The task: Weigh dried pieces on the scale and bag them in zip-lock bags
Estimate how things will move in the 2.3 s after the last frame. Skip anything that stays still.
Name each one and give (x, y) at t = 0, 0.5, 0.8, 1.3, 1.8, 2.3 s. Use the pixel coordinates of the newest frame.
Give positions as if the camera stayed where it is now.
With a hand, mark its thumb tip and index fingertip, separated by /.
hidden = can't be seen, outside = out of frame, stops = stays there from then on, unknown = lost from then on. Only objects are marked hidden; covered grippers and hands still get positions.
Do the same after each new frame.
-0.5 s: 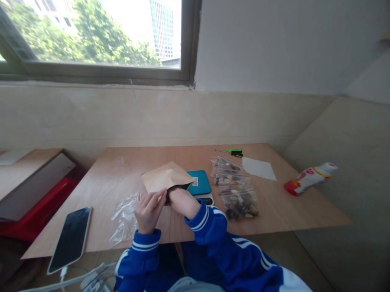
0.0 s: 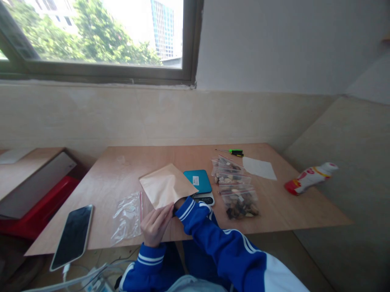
brown kraft paper pouch: (168, 187) (166, 184) (171, 182) (170, 181) (165, 177) (163, 175)
small dark brown dried piece: hidden hidden hidden (174, 198) (201, 171) (194, 179)
left hand: (169, 211)/(174, 204) (164, 202)/(166, 196) (165, 199)/(167, 194) (163, 197)/(164, 192) (155, 188)/(154, 185) (149, 184)/(147, 183)

